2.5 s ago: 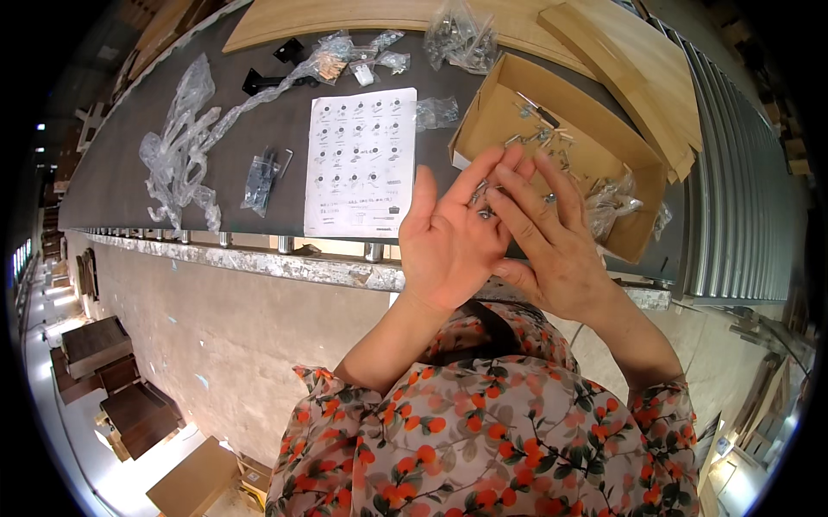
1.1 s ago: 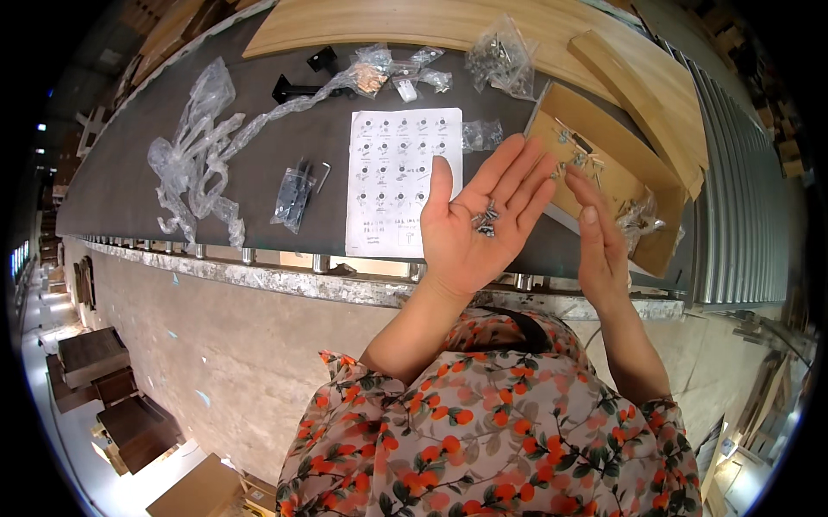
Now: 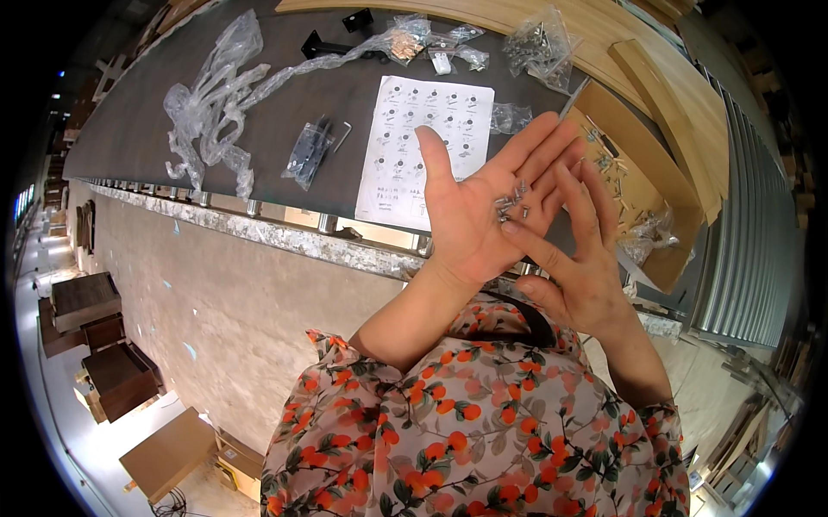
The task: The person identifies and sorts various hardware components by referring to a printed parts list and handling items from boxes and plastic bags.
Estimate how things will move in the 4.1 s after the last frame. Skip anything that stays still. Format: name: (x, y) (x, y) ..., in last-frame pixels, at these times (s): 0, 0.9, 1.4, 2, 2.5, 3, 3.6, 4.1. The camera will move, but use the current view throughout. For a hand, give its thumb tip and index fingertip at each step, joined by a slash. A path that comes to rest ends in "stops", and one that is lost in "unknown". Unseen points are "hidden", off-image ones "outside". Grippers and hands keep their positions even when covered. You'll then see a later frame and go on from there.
handful of small metal screws: (511, 204) (503, 213) (499, 216) (501, 214) hidden hidden hidden hidden
right hand: (515, 282)/(514, 229) (528, 273)/(521, 228) (534, 249)/(526, 202) (545, 249)/(528, 207) (543, 239)/(530, 203) (542, 235)/(525, 200) (530, 242)/(512, 208) unknown

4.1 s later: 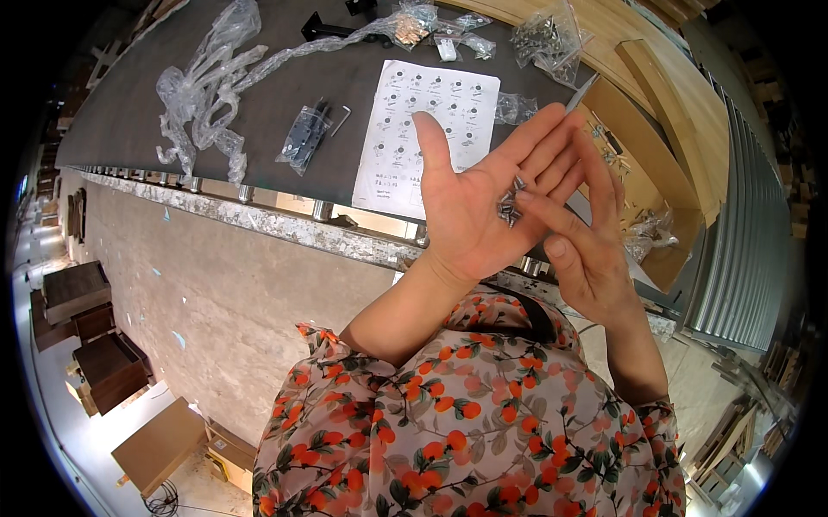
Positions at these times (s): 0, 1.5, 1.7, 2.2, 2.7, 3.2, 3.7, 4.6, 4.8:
handful of small metal screws: hidden (475, 252) (499, 258) (515, 267) (537, 269) (543, 268) (536, 277) stops
crumpled empty clear plastic bag: (649, 233) (626, 239) (620, 175) (604, 157) stops

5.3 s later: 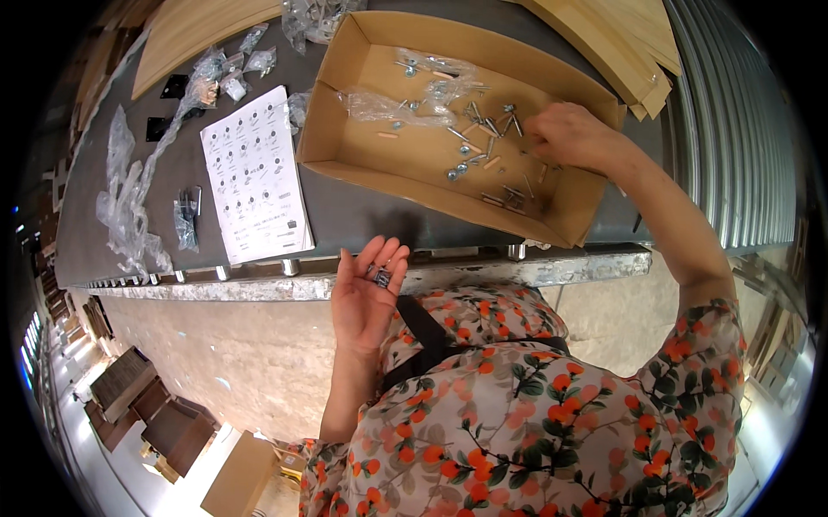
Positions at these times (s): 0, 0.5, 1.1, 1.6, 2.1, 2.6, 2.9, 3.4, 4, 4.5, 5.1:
handful of small metal screws: (379, 275) (377, 267) (332, 264) (325, 263) (353, 259) hidden hidden hidden (333, 237) (290, 231) (266, 231)
left hand: (340, 254)/(380, 241) (318, 252)/(374, 224) (293, 241)/(333, 234) (305, 239)/(335, 235) (335, 231)/(368, 230) (326, 217)/(355, 215) (325, 214)/(352, 211) (320, 213)/(353, 204) (315, 215)/(340, 212) (261, 215)/(290, 194) (239, 220)/(260, 193)
right hand: (544, 147)/(548, 142) (527, 141)/(529, 130) (381, 286)/(384, 279) (363, 289)/(365, 279) (344, 287)/(335, 265) (339, 254)/(323, 236) (338, 249)/(324, 235) (328, 254)/(311, 240) (390, 176)/(390, 165) (343, 232)/(342, 223) (323, 244)/(320, 234)

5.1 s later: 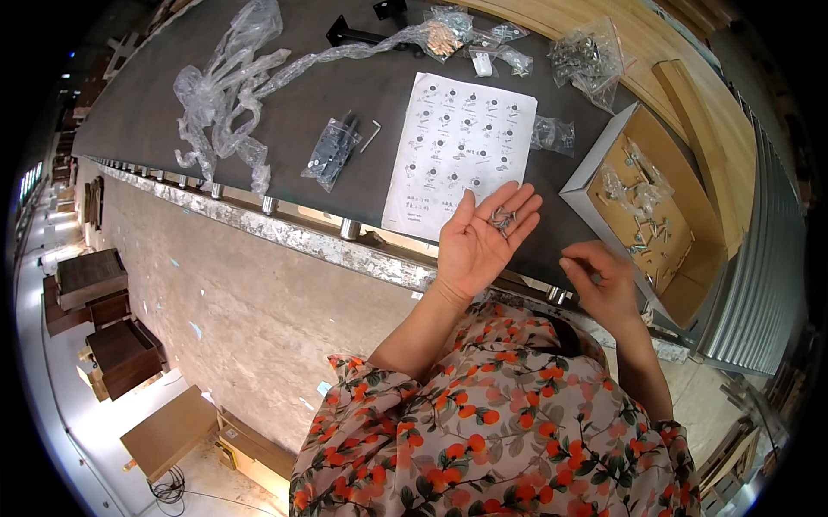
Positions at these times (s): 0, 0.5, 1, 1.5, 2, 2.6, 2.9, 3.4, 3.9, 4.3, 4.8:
handful of small metal screws: (501, 220) (507, 217) (516, 234) (516, 237) (515, 239) (496, 234) (485, 227) (464, 222) stops
left hand: (467, 190)/(516, 184) (460, 180)/(526, 168) (480, 194)/(538, 191) unknown
right hand: (568, 263)/(570, 254) (561, 262)/(563, 252) (562, 261)/(564, 253) (561, 260)/(561, 252) (561, 260)/(561, 252) (558, 253)/(559, 243) (544, 250)/(544, 239) (528, 238)/(527, 226) (526, 246)/(528, 214) (531, 248)/(534, 201) (520, 242)/(520, 207)

